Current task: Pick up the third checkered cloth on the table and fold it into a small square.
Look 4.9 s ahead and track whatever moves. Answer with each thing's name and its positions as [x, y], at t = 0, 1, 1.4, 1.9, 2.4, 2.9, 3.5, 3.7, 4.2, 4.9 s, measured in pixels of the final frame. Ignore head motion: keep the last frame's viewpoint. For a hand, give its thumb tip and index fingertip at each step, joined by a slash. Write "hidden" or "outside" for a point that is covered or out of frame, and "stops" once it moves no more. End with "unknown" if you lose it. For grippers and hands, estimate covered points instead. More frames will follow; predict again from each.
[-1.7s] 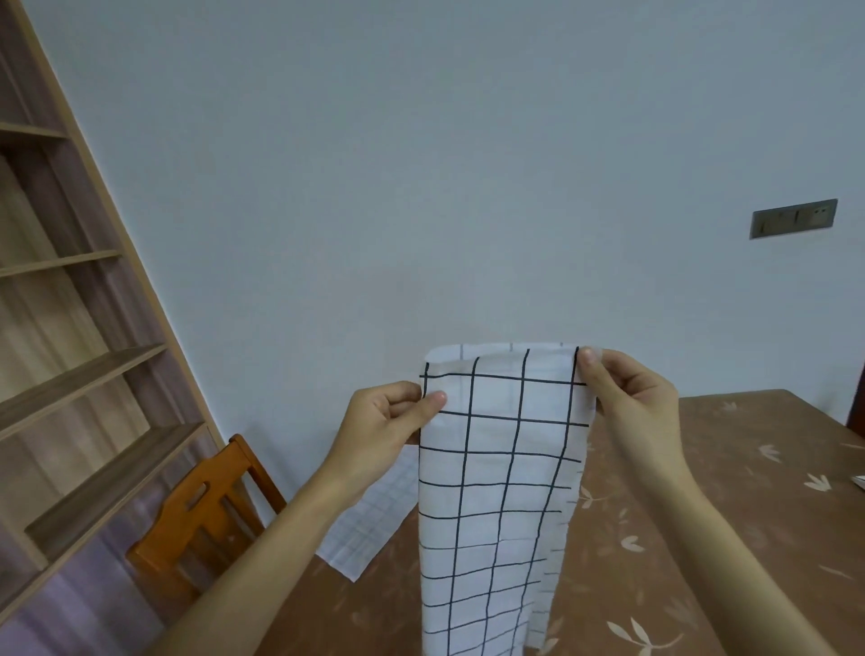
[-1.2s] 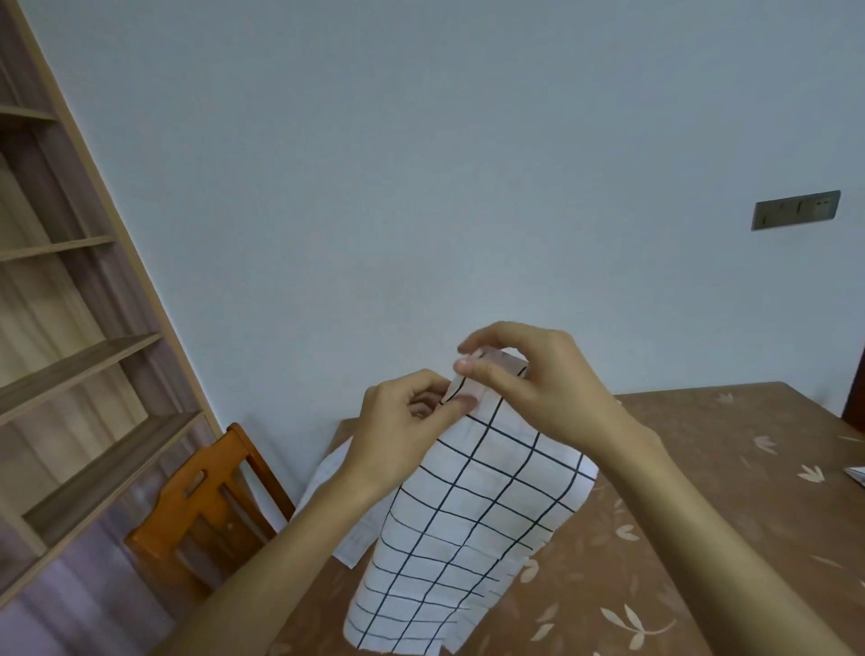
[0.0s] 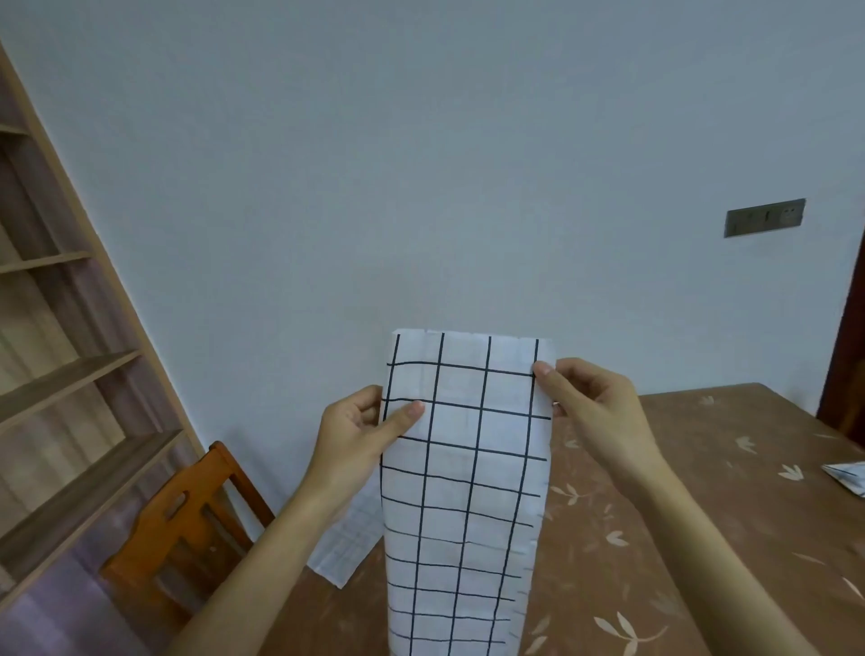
white checkered cloth: [464, 494] [494, 487] [465, 488] [481, 498] [481, 513] [483, 510] [455, 483] [458, 473] [459, 480] [468, 504]
left hand: [417, 407]/[411, 403] [395, 415]/[386, 387] [392, 402]/[386, 389] [379, 399]/[396, 394] [378, 386]/[396, 396] [391, 392]/[398, 375] [407, 413]/[399, 374] [407, 426]/[412, 413] [387, 399]/[384, 433] [371, 403]/[395, 401]
right hand: [540, 364]/[532, 390] [523, 384]/[513, 395] [516, 393]/[575, 422] [544, 401]/[525, 384] [552, 393]/[535, 401] [541, 396]/[522, 379] [499, 408]/[489, 399] [502, 403]/[494, 390] [519, 374]/[522, 389] [540, 409]/[512, 394]

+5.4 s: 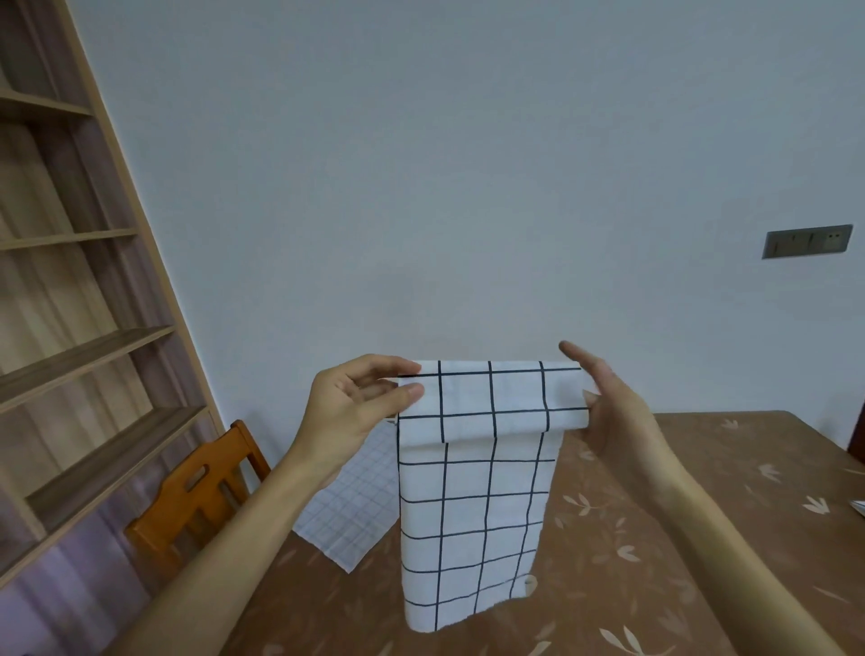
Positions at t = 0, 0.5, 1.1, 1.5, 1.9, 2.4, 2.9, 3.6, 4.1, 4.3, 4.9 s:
white checkered cloth: [480, 480] [483, 468] [470, 492] [478, 493] [466, 494] [468, 479] [491, 473] [490, 503] [469, 436] [469, 431] [445, 443]
left hand: [417, 392]/[417, 370] [426, 420]/[436, 408] [410, 416]/[420, 417] [401, 422]/[412, 410] [383, 405]/[409, 412] [406, 404]/[404, 380] [423, 427]/[428, 393] [405, 410]/[437, 414] [437, 433]/[439, 412] [451, 432]/[442, 410] [458, 434]/[462, 420]
right hand: [576, 365]/[553, 344] [526, 407]/[517, 387] [524, 449]/[512, 416] [529, 416]/[517, 401] [543, 418]/[526, 419] [516, 423]/[506, 409] [530, 422]/[517, 419] [532, 443]/[519, 436] [529, 409]/[490, 432] [479, 454]/[473, 435] [499, 463]/[478, 434]

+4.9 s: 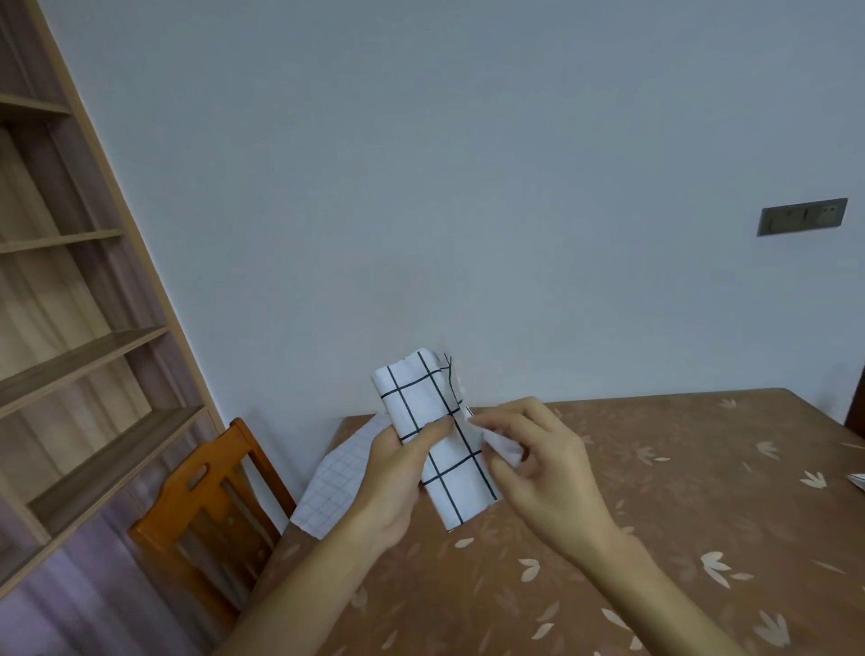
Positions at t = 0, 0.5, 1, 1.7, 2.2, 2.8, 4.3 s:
white checkered cloth: [438, 433] [429, 417] [453, 431] [477, 426] [479, 454] [472, 448] [482, 479]
left hand: [451, 424]/[455, 410] [434, 406]/[450, 403] [403, 366]/[414, 386] [410, 423]/[410, 393] [465, 432]/[464, 428] [449, 441]/[447, 428] [440, 459]/[447, 434]
right hand: [493, 451]/[470, 423] [476, 469]/[462, 434] [512, 431]/[514, 443] [537, 405]/[546, 376] [503, 400]/[532, 355] [502, 446]/[484, 430] [492, 472]/[489, 446]

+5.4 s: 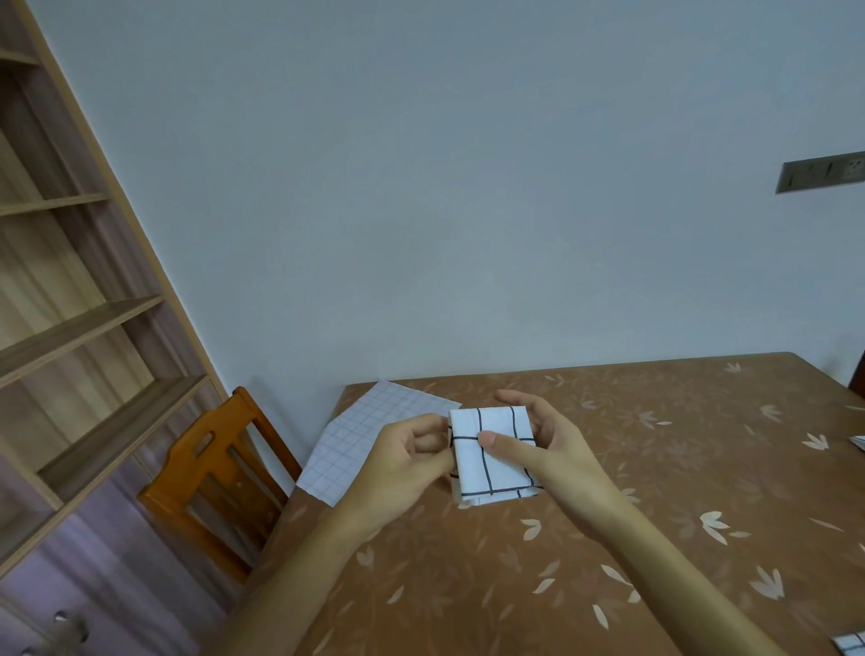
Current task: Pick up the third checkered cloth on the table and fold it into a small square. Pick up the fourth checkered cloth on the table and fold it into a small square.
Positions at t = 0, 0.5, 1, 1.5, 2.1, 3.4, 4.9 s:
white checkered cloth: [495, 454] [498, 449] [488, 487] [492, 605] [497, 652] [488, 640] [488, 640]
white checkered cloth: [358, 433] [358, 433] [358, 433] [358, 433] [358, 433] [358, 433] [350, 402]
left hand: [462, 445]/[475, 425] [453, 415]/[481, 427] [460, 460]/[469, 473] [467, 580]/[462, 599] outside/[497, 638] outside [359, 503]/[355, 506]
right hand: [483, 437]/[495, 393] [485, 441]/[498, 390] [499, 468]/[496, 467] [523, 612]/[520, 608] outside/[509, 630] outside [367, 505]/[372, 512]

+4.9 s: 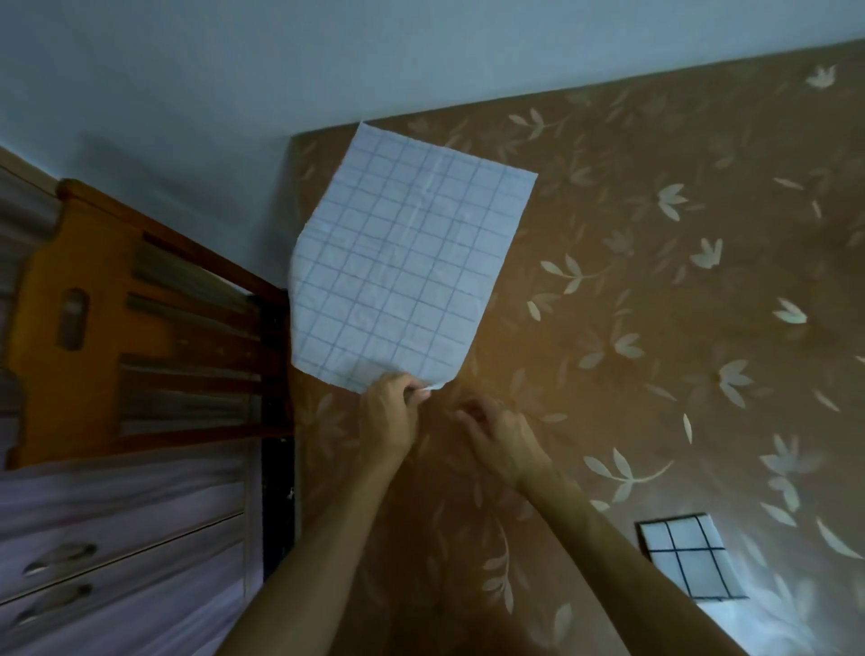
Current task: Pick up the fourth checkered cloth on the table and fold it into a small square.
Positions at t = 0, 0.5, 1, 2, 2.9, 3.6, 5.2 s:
white checkered cloth: [403, 260] [404, 379] [493, 493] [373, 386] [274, 251] [372, 370] outside
left hand: [425, 390]/[419, 392] [418, 470]/[431, 462] [387, 473]/[406, 479] outside unknown
right hand: [456, 410]/[459, 408] [464, 437]/[447, 384] outside [562, 654]/[530, 534] unknown

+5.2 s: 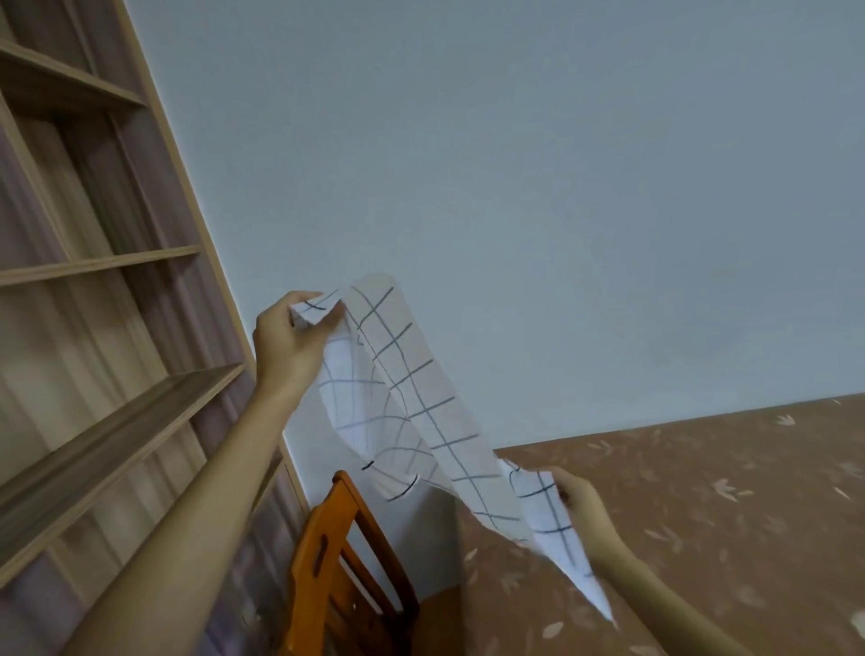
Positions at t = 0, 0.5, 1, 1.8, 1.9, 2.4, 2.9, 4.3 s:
white checkered cloth: [422, 413] [442, 409] [464, 405] [500, 465] [496, 468] [473, 450] [491, 458] [497, 477]

